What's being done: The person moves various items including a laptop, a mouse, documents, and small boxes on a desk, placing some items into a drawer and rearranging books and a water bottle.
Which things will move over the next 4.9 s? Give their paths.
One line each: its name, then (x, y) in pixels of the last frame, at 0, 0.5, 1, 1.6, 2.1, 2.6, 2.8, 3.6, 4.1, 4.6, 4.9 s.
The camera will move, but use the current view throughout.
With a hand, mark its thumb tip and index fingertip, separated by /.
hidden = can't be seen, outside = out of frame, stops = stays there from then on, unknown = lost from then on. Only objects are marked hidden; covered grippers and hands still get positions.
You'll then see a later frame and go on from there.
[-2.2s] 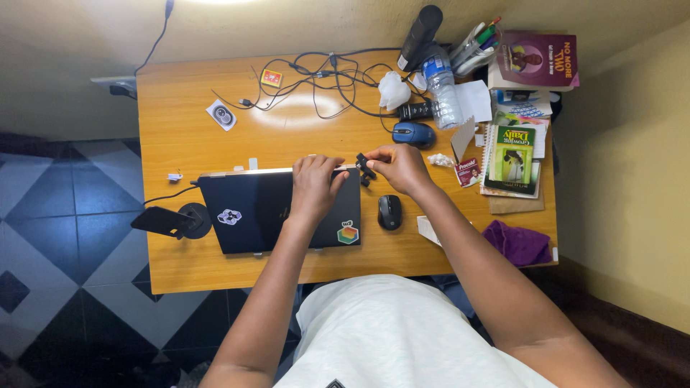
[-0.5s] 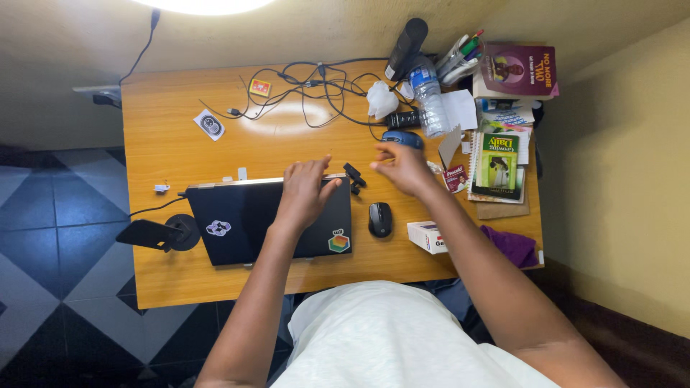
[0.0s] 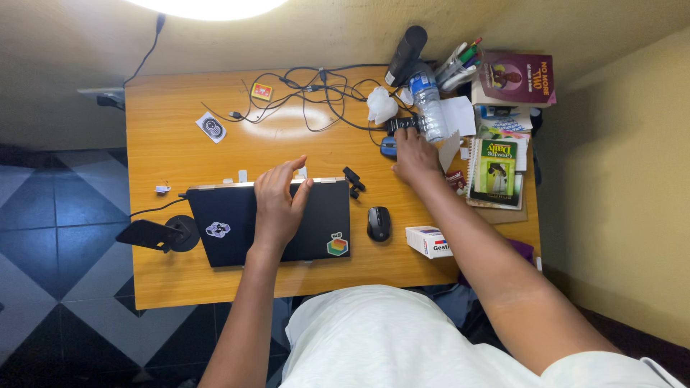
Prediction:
blue wired mouse: (390, 148) (394, 131) (437, 70) (616, 79) outside outside (600, 167) (655, 185) (389, 285) (526, 216) (526, 209)
left hand: (311, 181)/(304, 159) (287, 168)/(282, 150) (333, 142)/(316, 106) (340, 102)/(302, 67) (313, 96)/(311, 101) (262, 44)/(281, 50) (252, 18)/(276, 29) (240, 74)/(253, 100) (177, 37)/(206, 51) (93, 70)/(137, 71) (94, 96)/(108, 99)
right hand: (393, 168)/(399, 139) (384, 140)/(390, 118) (453, 66)/(412, 32) (681, 76)/(586, 9) outside outside (662, 137)/(673, 85) outside (353, 289)/(333, 252) (483, 202)/(486, 194) (496, 188)/(508, 170)

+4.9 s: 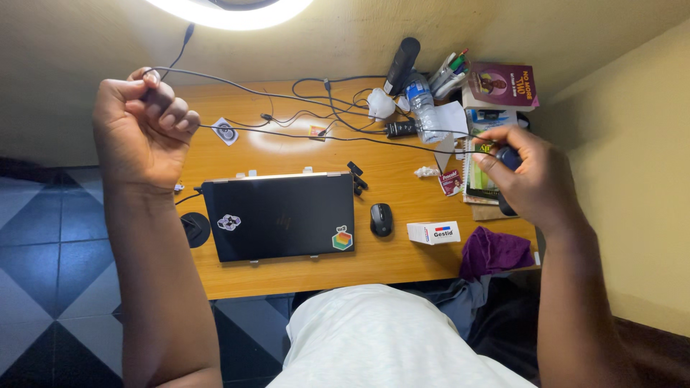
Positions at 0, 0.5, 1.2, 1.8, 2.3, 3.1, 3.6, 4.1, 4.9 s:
blue wired mouse: (508, 170) (485, 202) (519, 161) (519, 79) (393, 201) (340, 184) (407, 210) (372, 204) (339, 191)
left hand: (139, 76)/(150, 80) (123, 29)/(134, 25) (244, 100)/(235, 58) (351, 134)/(371, 149) (227, 58)/(254, 75) (222, 33)/(256, 55) (321, 141)/(296, 100) (302, 132)/(315, 150) (285, 122)/(306, 121)
right hand: (481, 155)/(490, 139) (447, 189)/(454, 191) (497, 103)/(484, 118) outside/(495, 22) (368, 156)/(364, 167) (326, 154)/(316, 156) (362, 163)/(362, 181) (350, 169)/(347, 139) (317, 197)/(335, 155)

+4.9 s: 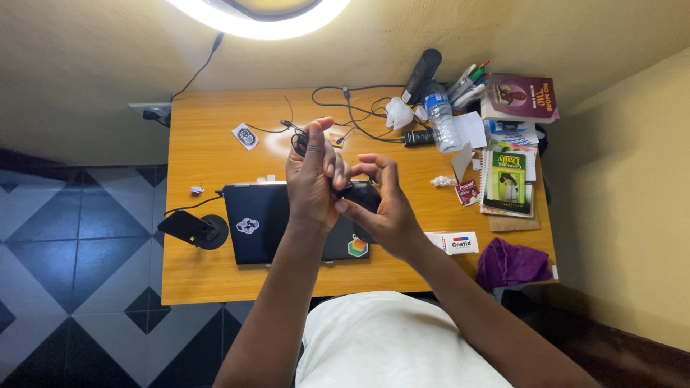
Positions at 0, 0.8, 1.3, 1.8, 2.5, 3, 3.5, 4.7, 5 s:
blue wired mouse: (361, 198) (369, 247) (395, 322) outside outside outside (437, 377) (439, 312) (427, 298)
left hand: (311, 129)/(331, 128) (317, 150)/(337, 162) (380, 212)/(413, 203) (412, 295)/(443, 292) (395, 330)/(404, 324) (393, 336)/(392, 329) (417, 291)/(411, 289) (438, 328)/(436, 324) (435, 330)/(433, 326)
right hand: (340, 203)/(358, 162) (376, 209)/(348, 212) (373, 288)/(363, 249) (386, 340)/(381, 341) (383, 349)/(368, 354) (427, 358)/(409, 359) (466, 347)/(448, 349) (475, 299)/(465, 298) (460, 286)/(457, 290)

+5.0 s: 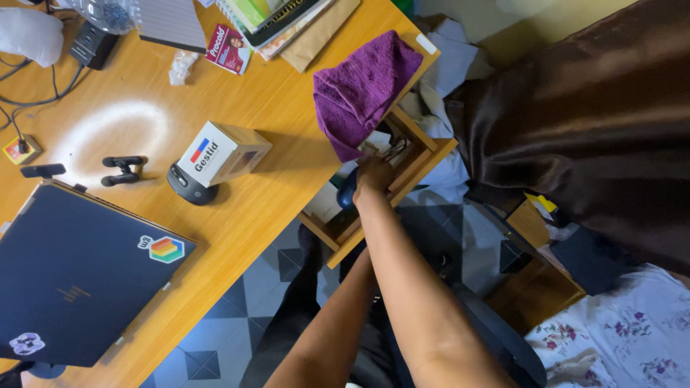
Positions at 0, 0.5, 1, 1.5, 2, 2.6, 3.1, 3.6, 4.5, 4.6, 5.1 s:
wooden desk drawer: (377, 185) (376, 184) (365, 174) hidden hidden hidden hidden hidden hidden hidden hidden
small notepad paper: (172, 23) (172, 23) (172, 23) (172, 23) (172, 23) (172, 23) (162, 21) (100, 53) (45, 127) hidden hidden
small white bundled cable: (182, 67) (182, 67) (182, 67) (182, 67) (182, 67) (182, 67) hidden hidden (188, 62) (186, 64) (190, 41)
left hand: (396, 205)/(397, 200) (382, 229)/(375, 220) (356, 220)/(351, 214) (327, 180)/(315, 169) (315, 211)/(318, 199) (72, 144)/(78, 142) (138, 28)/(152, 28) (44, 65)/(56, 37) (4, 121)/outside (19, 122)/(1, 110) (42, 123)/(18, 115)
right hand: (373, 146)/(379, 152) (394, 194)/(409, 180) (373, 189)/(383, 161) (351, 141)/(351, 129) (362, 175)/(360, 163) (312, 140)/(307, 136) (241, 81)/(240, 74) (88, 53)/(89, 32) (180, 68)/(170, 29) (179, 77)/(156, 37) (162, 24)/(163, 31)

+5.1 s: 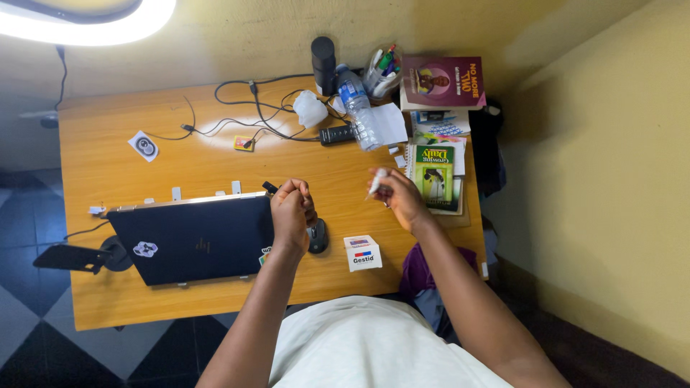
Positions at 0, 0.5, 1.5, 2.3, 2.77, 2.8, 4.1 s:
small white bundled cable: (377, 181) (409, 231) (393, 297) (381, 316) (378, 290) (378, 290) hidden
left hand: (303, 194)/(304, 193) (330, 207)/(339, 208) (396, 316)/(392, 308) (387, 328)/(384, 322) (380, 302)/(379, 289) (380, 301)/(379, 286) (366, 337)/(370, 334)
right hand: (381, 179)/(373, 175) (427, 232)/(412, 219) (405, 289)/(401, 285) (393, 294)/(400, 291) (393, 308)/(401, 306) (393, 308)/(401, 306) (380, 270)/(394, 263)

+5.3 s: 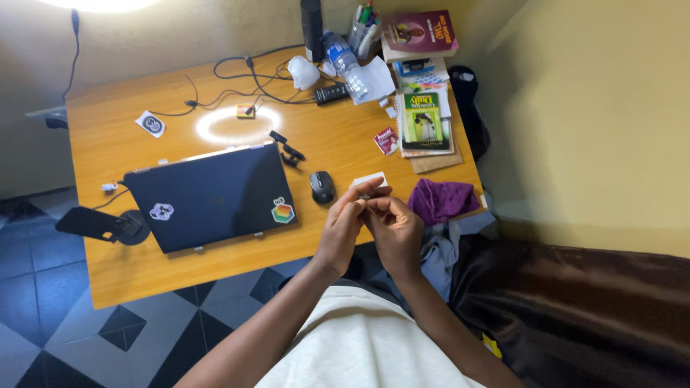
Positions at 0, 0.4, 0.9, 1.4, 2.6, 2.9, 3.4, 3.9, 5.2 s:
wooden desk drawer: hidden hidden hidden hidden hidden hidden hidden (420, 244) (451, 241)
maroon Procold packet: (386, 140) (386, 140) (390, 141) (380, 133) (384, 190) (409, 233) (406, 256) (402, 256) hidden
left hand: (360, 202)/(380, 182) (333, 158)/(352, 145) (304, 137)/(305, 146) (305, 144)/(310, 150) (390, 194)/(391, 197) (420, 235)/(422, 237) (420, 251)/(420, 252) (414, 252)/(413, 254) (358, 263)/(359, 266)
right hand: (362, 207)/(367, 206) (339, 184)/(347, 179) (395, 135)/(390, 119) (377, 126)/(380, 120) (474, 216)/(460, 227) (416, 242)/(417, 238) (395, 215)/(395, 207) (409, 256)/(415, 253) (396, 218)/(432, 197)

